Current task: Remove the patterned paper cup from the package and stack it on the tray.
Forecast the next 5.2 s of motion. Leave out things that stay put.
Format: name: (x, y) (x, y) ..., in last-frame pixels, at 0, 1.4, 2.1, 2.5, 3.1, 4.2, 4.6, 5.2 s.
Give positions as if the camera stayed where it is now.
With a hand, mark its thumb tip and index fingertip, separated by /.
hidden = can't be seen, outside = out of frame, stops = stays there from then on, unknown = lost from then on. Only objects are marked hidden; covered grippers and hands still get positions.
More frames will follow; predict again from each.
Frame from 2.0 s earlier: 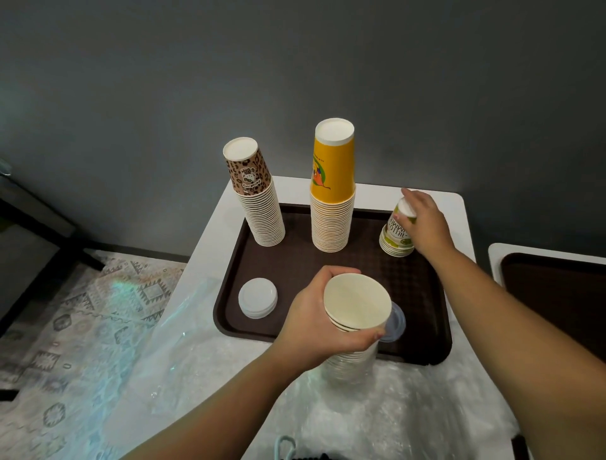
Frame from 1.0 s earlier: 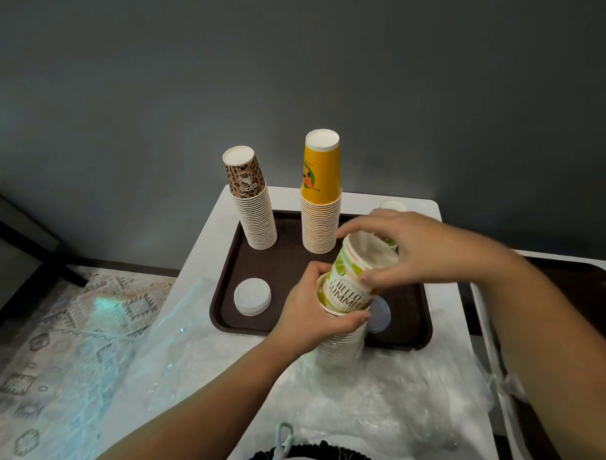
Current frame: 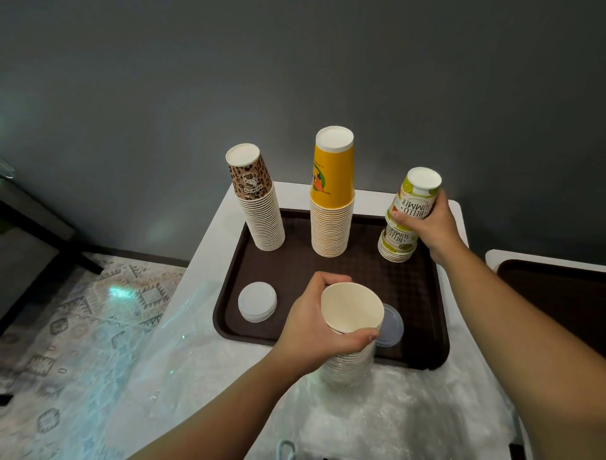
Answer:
stack of fruit-patterned paper cups: (350, 322) (345, 373) (343, 331) (346, 325) (347, 328) (348, 351) (348, 330) (351, 326)
clear plastic cup sleeve: (346, 374) (344, 399) (342, 383) (345, 376) (344, 380) (347, 389) (347, 381) (350, 374)
fruit-patterned paper cup: (415, 197) (405, 235) (405, 235) (405, 235) hidden hidden hidden hidden
fruit-patterned paper cup: hidden (348, 314) (391, 270) (422, 188) (407, 220) (410, 225) hidden hidden
fruit-patterned paper cup: hidden hidden hidden hidden hidden (380, 306) (411, 205) (410, 212)
left hand: (378, 336)/(350, 281) (375, 356)/(343, 298) (374, 338)/(338, 285) (368, 331)/(338, 282) (370, 337)/(339, 284) (377, 353)/(339, 296) (375, 341)/(340, 291) (378, 341)/(344, 289)
right hand: (391, 215)/(417, 190) (333, 338)/(321, 276) (389, 312)/(369, 259) (397, 212)/(420, 179) (401, 217)/(415, 183) (397, 325)/(371, 274) (387, 231)/(404, 197) (396, 207)/(414, 178)

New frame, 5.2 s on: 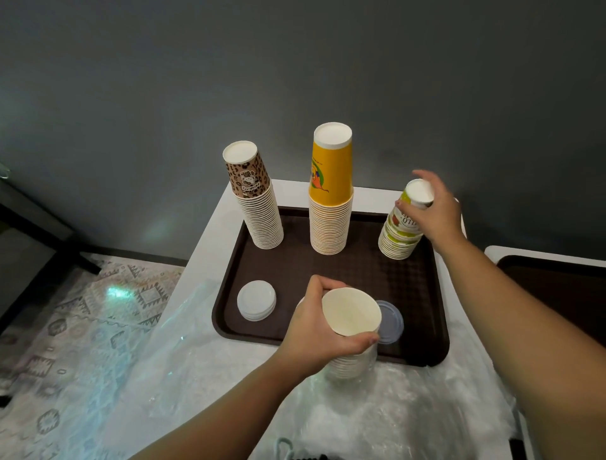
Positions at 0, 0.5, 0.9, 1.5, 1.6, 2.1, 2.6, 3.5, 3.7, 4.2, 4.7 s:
stack of fruit-patterned paper cups: (351, 324) (352, 328) (348, 367) (354, 341) (353, 338) (354, 328) (355, 325) (354, 361) (353, 357) (349, 333) (361, 329)
clear plastic cup sleeve: (350, 372) (350, 378) (351, 389) (352, 385) (351, 385) (355, 376) (354, 372) (353, 385) (350, 382) (348, 382) (359, 377)
fruit-patterned paper cup: hidden hidden (343, 329) (383, 317) (388, 312) (430, 171) (409, 207) (419, 220) stops
fruit-patterned paper cup: hidden hidden hidden hidden hidden hidden hidden (354, 340) (369, 336) (391, 274) (431, 188)
left hand: (378, 338)/(344, 287) (384, 350)/(347, 291) (381, 362)/(346, 301) (386, 352)/(346, 300) (386, 353)/(346, 298) (384, 347)/(347, 295) (384, 344)/(347, 293) (382, 358)/(350, 301) (374, 348)/(344, 302) (377, 349)/(343, 297) (394, 356)/(355, 297)
right hand: (395, 203)/(413, 175) (369, 230)/(382, 200) (323, 343)/(328, 287) (402, 317)/(378, 278) (407, 332)/(380, 286) (402, 190)/(427, 169) (399, 203)/(419, 170) (333, 339)/(333, 277) (359, 302)/(351, 256) (372, 297)/(376, 247) (403, 190)/(439, 161)

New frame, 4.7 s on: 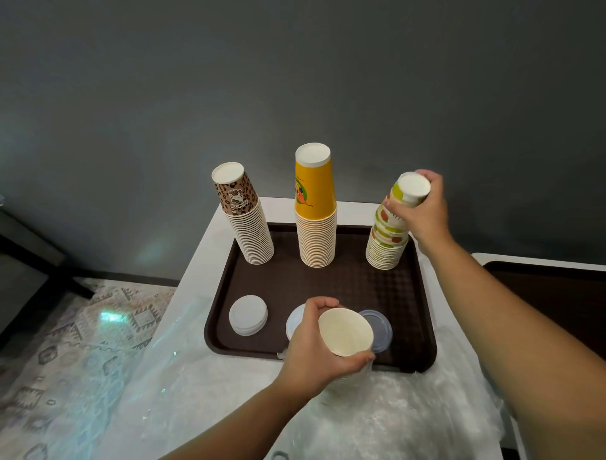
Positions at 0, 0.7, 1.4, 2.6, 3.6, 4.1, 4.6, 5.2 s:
stack of fruit-patterned paper cups: (346, 335) (351, 342) (344, 350) (348, 339) (342, 353) (341, 356) (346, 343) (346, 338)
clear plastic cup sleeve: (345, 382) (343, 394) (345, 392) (345, 385) (343, 395) (344, 392) (341, 389) (344, 384)
fruit-patterned paper cup: (403, 199) (390, 224) (390, 224) (390, 224) hidden hidden hidden hidden
fruit-patterned paper cup: hidden hidden (345, 338) (401, 198) (393, 216) (393, 216) hidden hidden
fruit-patterned paper cup: hidden hidden hidden hidden (340, 348) (352, 340) (384, 209) (392, 203)
left hand: (377, 359)/(339, 305) (378, 371)/(342, 308) (377, 367)/(342, 321) (376, 363)/(342, 314) (375, 376)/(342, 320) (369, 365)/(339, 324) (373, 366)/(341, 319) (373, 361)/(342, 315)
right hand: (382, 202)/(414, 175) (351, 262)/(354, 234) (335, 358)/(325, 307) (380, 202)/(412, 173) (326, 366)/(322, 309) (370, 334)/(353, 293) (362, 238)/(382, 199) (381, 193)/(393, 168)

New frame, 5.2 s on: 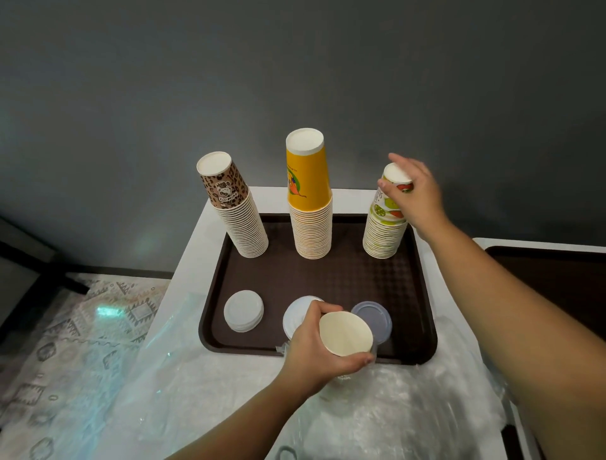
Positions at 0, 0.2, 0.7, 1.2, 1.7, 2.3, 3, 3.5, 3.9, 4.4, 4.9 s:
stack of fruit-patterned paper cups: (346, 336) (346, 337) (345, 347) (340, 359) (343, 346) (342, 340) (344, 345) (337, 356) (337, 352) (341, 346) (343, 343)
clear plastic cup sleeve: (345, 384) (345, 386) (343, 394) (344, 392) (339, 393) (339, 387) (340, 394) (341, 397) (341, 394) stops
fruit-patterned paper cup: (391, 193) (394, 194) (398, 214) (398, 214) (398, 214) (398, 214) hidden hidden hidden hidden hidden
fruit-patterned paper cup: hidden hidden hidden (344, 374) (359, 335) (400, 186) (397, 214) stops
fruit-patterned paper cup: hidden hidden hidden hidden hidden hidden hidden (339, 342) (358, 323) (387, 173) (399, 179)
left hand: (374, 360)/(340, 311) (372, 360)/(339, 312) (374, 372)/(339, 318) (368, 368)/(335, 321) (375, 366)/(336, 316) (368, 362)/(335, 314) (370, 370)/(336, 316) (366, 371)/(330, 329) (362, 361)/(327, 322) (365, 363)/(330, 321) (367, 364)/(333, 321)
right hand: (379, 181)/(392, 153) (381, 186)/(399, 152) (327, 314)/(327, 268) (333, 345)/(323, 291) (368, 345)/(346, 296) (376, 180)/(409, 147) (339, 272)/(337, 229) (330, 367)/(315, 311) (381, 340)/(358, 297) (361, 208)/(389, 162) (380, 172)/(415, 140)

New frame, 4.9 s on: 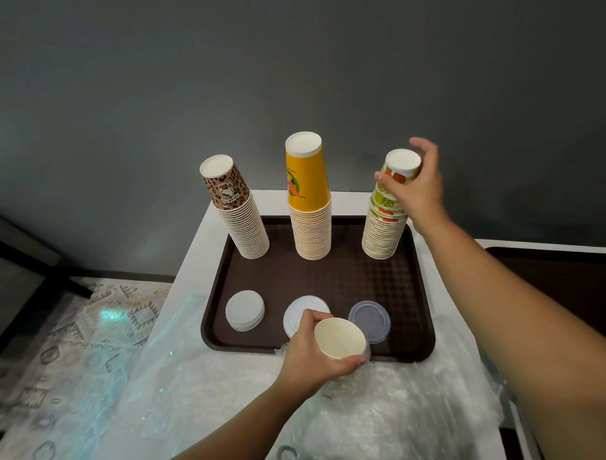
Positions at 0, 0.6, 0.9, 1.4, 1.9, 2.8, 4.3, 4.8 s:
stack of fruit-patterned paper cups: (341, 340) (339, 348) (333, 362) (333, 363) (336, 350) (338, 347) (345, 252) (413, 159)
clear plastic cup sleeve: (339, 384) (335, 394) (335, 395) (333, 396) (336, 393) (338, 389) (341, 364) (341, 358)
fruit-patterned paper cup: hidden hidden (337, 354) (347, 344) (341, 290) (388, 179) (390, 191) (390, 191)
left hand: (365, 359)/(331, 318) (362, 378)/(333, 325) (360, 380)/(333, 326) (360, 378)/(333, 331) (361, 375)/(333, 329) (360, 374)/(333, 330) (351, 364)/(335, 330) (353, 360)/(350, 356)
right hand: (377, 173)/(409, 142) (345, 275)/(349, 230) (327, 367)/(320, 307) (357, 327)/(334, 280) (351, 310)/(341, 264) (379, 170)/(391, 145) (362, 275)/(349, 228) (379, 182)/(413, 158)

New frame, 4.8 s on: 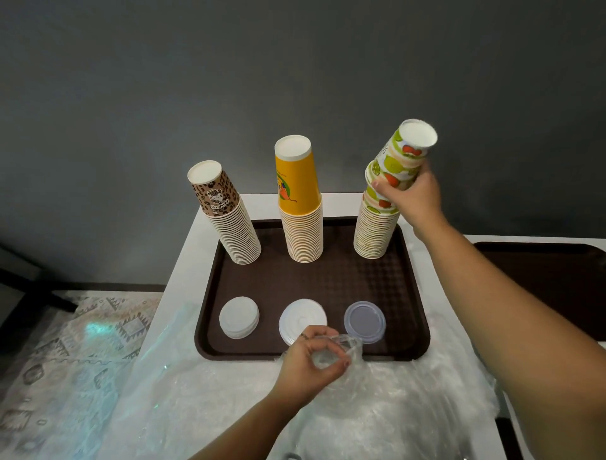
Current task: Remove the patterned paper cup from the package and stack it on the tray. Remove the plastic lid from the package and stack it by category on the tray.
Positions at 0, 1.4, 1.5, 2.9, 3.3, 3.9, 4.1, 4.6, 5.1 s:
stack of fruit-patterned paper cups: (401, 159) (385, 175) stops
clear plastic cup sleeve: (339, 360) (299, 292) (276, 288) (335, 418) (336, 411) (319, 415) (316, 414) (311, 412) (335, 421)
left hand: (351, 361)/(348, 357) (257, 227)/(257, 231) (220, 212)/(218, 218) (283, 427)/(295, 384) (277, 423)/(289, 383) (255, 420)/(270, 376) (248, 418)/(263, 374) (242, 420)/(258, 375) (299, 386)/(305, 368)
right hand: (369, 183)/(401, 159) (304, 358)/(310, 329) (310, 352)/(309, 334) (404, 380)/(373, 350) (302, 405)/(302, 373) (357, 397)/(376, 378) (369, 392)/(385, 378) (399, 390)/(418, 360) (414, 369)/(424, 358)

